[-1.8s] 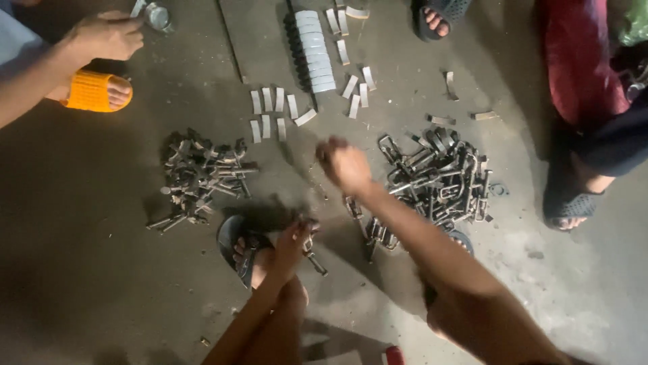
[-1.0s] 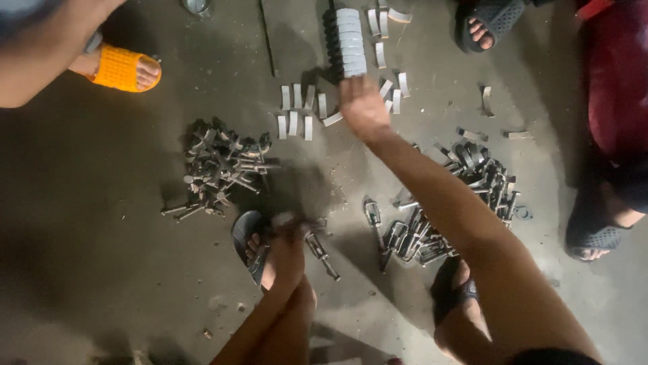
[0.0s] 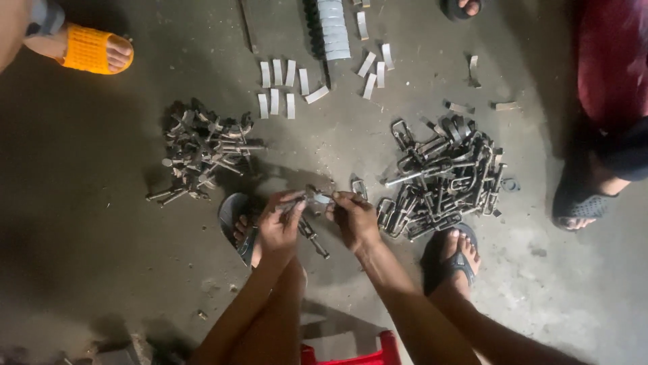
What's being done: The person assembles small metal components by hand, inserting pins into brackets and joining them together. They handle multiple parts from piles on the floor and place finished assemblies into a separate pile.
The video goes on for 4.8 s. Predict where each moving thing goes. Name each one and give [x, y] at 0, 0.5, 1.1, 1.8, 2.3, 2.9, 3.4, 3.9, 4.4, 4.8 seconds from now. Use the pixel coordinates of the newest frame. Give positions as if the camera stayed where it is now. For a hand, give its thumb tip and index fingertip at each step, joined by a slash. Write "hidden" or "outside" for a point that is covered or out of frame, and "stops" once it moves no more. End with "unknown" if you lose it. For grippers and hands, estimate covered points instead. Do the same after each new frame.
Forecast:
curved gray metal brake shoe: [322, 199] [313, 197] [306, 195] [302, 196] [301, 197] [302, 199] [301, 201] [303, 196] stops
pale curved lining pad: [291, 105] [291, 105] [291, 105] [287, 105] [314, 180] [306, 199] [304, 200] [304, 195] stops
left hand: [306, 203]/[304, 197] [298, 194]/[293, 201] [296, 193]/[289, 207] [290, 201]/[285, 192] [288, 199]/[284, 193] [292, 199]/[286, 197] [284, 198]/[282, 196] [289, 196]/[284, 201] [287, 198]/[283, 207] [286, 204]/[279, 214]
right hand: [333, 194]/[336, 198] [324, 197]/[322, 193] [314, 209]/[318, 201] [292, 139]/[305, 115] [321, 185]/[320, 192] [315, 202]/[314, 205] [313, 200]/[317, 205] [316, 190]/[319, 201] [440, 134]/[444, 121] [458, 132]/[468, 123]

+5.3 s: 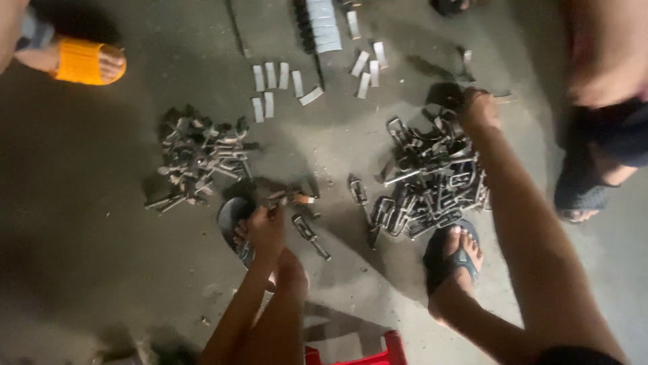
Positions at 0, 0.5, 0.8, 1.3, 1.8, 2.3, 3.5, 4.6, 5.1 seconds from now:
metal screw clamp with long bolt: [283, 197] [282, 193] [281, 195] [280, 194] [285, 195] [294, 197] [303, 224] stops
curved gray metal brake shoe: [303, 200] [303, 198] [303, 201] [296, 199] [294, 199] [291, 197] [292, 219] stops
curved dark metal strip: [467, 98] [329, 194] [321, 200] [305, 195] [298, 197] hidden hidden hidden hidden
left hand: [284, 203]/[280, 211] [288, 198]/[281, 207] [289, 194]/[282, 209] [290, 193]/[279, 207] [290, 198]/[277, 193] [308, 205]/[267, 173] [308, 230]/[295, 204] [302, 232]/[290, 199] [302, 230]/[292, 199]
right hand: [468, 110]/[473, 109] [343, 187]/[335, 191] [320, 200]/[322, 199] [313, 204]/[315, 200] [299, 207]/[302, 197] [295, 206]/[299, 194] [300, 220]/[303, 214] stops

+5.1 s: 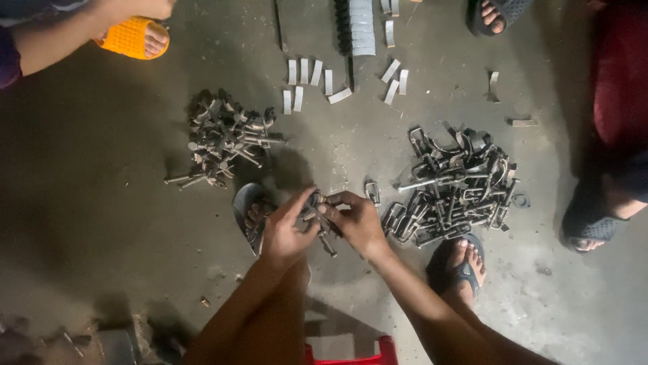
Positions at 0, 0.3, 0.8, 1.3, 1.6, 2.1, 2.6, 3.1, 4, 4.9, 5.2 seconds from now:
metal screw clamp with long bolt: [322, 214] [319, 210] [320, 210] [314, 212] [313, 216] [308, 217] [312, 218] [310, 220] [325, 234] stops
curved gray metal brake shoe: [311, 207] [307, 203] [301, 197] [293, 198] [292, 201] [289, 205] [293, 208] [292, 209] [308, 218] stops
pale curved lining pad: hidden hidden [307, 196] [300, 197] [299, 201] [296, 204] [301, 206] [299, 208] hidden hidden hidden
curved dark metal strip: hidden hidden [310, 198] [303, 199] [302, 203] [300, 206] [304, 208] [302, 210] hidden hidden hidden
left hand: [320, 218]/[316, 187] [319, 216]/[310, 188] [306, 214]/[302, 183] [303, 211]/[296, 177] [301, 211]/[291, 180] [297, 215]/[289, 183] [300, 218]/[295, 187] [297, 220]/[294, 189] [315, 232]/[317, 195] [315, 235]/[316, 201] [310, 236]/[316, 199]
right hand: [321, 205]/[324, 202] [317, 206]/[323, 201] [337, 230]/[338, 223] [336, 225]/[333, 231] [337, 229]/[333, 244] [333, 234]/[338, 243] [336, 234]/[341, 255] [332, 236]/[327, 250] [316, 222]/[317, 217] stops

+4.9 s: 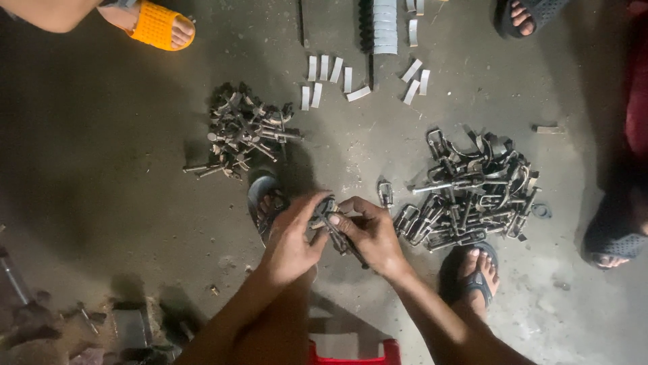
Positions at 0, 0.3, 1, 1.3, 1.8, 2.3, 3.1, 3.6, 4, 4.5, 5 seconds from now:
metal screw clamp with long bolt: [337, 231] [336, 228] [330, 218] [328, 223] [327, 223] [327, 226] [330, 228] [325, 227] [324, 225] [336, 222] [334, 224]
left hand: [327, 230]/[329, 196] [322, 230]/[330, 194] [321, 223]/[322, 191] [319, 221]/[313, 190] [316, 220]/[313, 190] [317, 224]/[314, 192] [316, 230]/[321, 195] [313, 230]/[317, 196] [313, 231]/[315, 195] [325, 230]/[334, 195] [316, 235]/[333, 198]
right hand: [327, 219]/[332, 213] [326, 215]/[332, 211] [329, 227]/[335, 210] [341, 247]/[349, 235] [351, 235]/[345, 245] [347, 245]/[349, 244] [350, 238]/[346, 252] [341, 247]/[341, 262] [333, 242]/[337, 240] [337, 218]/[335, 213] [336, 225]/[335, 217]

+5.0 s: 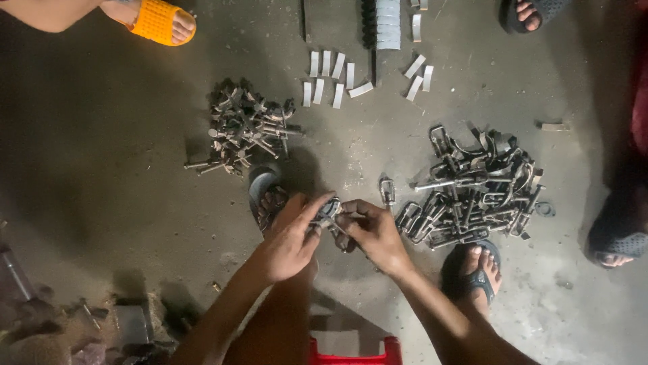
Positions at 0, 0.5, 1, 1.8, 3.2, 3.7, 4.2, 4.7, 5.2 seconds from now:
curved gray metal brake shoe: [326, 212] [325, 213] [322, 213] [329, 210] [321, 209] [319, 211] [309, 208] stops
left hand: [317, 232]/[334, 195] [317, 229]/[332, 190] [317, 230]/[325, 192] [321, 229]/[338, 195] [323, 231]/[326, 191] [323, 227]/[323, 194] [319, 224]/[312, 188] stops
right hand: [337, 223]/[336, 214] [336, 224]/[335, 214] [335, 224]/[333, 214] [343, 221]/[343, 209] [331, 217]/[329, 210] [329, 217]/[328, 210] [338, 238]/[342, 217] [348, 230]/[342, 248] [334, 253]/[337, 242]

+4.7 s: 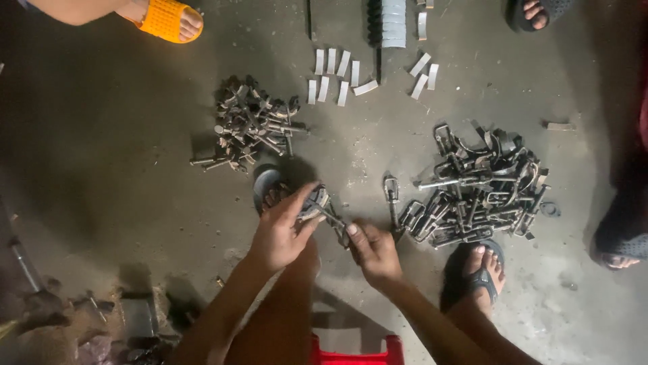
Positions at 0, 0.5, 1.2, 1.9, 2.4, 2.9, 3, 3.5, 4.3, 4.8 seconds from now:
metal screw clamp with long bolt: [328, 215] [329, 216] [326, 234] [321, 231] [327, 221] [325, 222] [324, 225] [334, 232] stops
curved gray metal brake shoe: [313, 203] [316, 203] [319, 217] [309, 213] [312, 211] [311, 213] [311, 214] [323, 222] stops
pale curved lining pad: [319, 204] [322, 205] [322, 221] [315, 215] [317, 214] [316, 216] [316, 217] hidden hidden hidden
curved dark metal strip: [322, 206] [325, 207] [324, 223] [317, 217] [320, 216] [319, 218] [319, 219] hidden hidden hidden
left hand: [322, 217]/[317, 185] [322, 222]/[319, 187] [321, 234]/[328, 201] [313, 233]/[317, 196] [318, 231]/[321, 192] [315, 230]/[318, 193] [317, 232]/[321, 196] [323, 241]/[331, 205] [331, 239]/[336, 206] [330, 238]/[334, 204]
right hand: [351, 226]/[344, 243] [337, 248]/[340, 237] [319, 270]/[330, 274] [332, 253]/[328, 270] [345, 235]/[364, 257] [340, 249]/[341, 239] [340, 247]/[338, 243] [334, 224]/[334, 221] stops

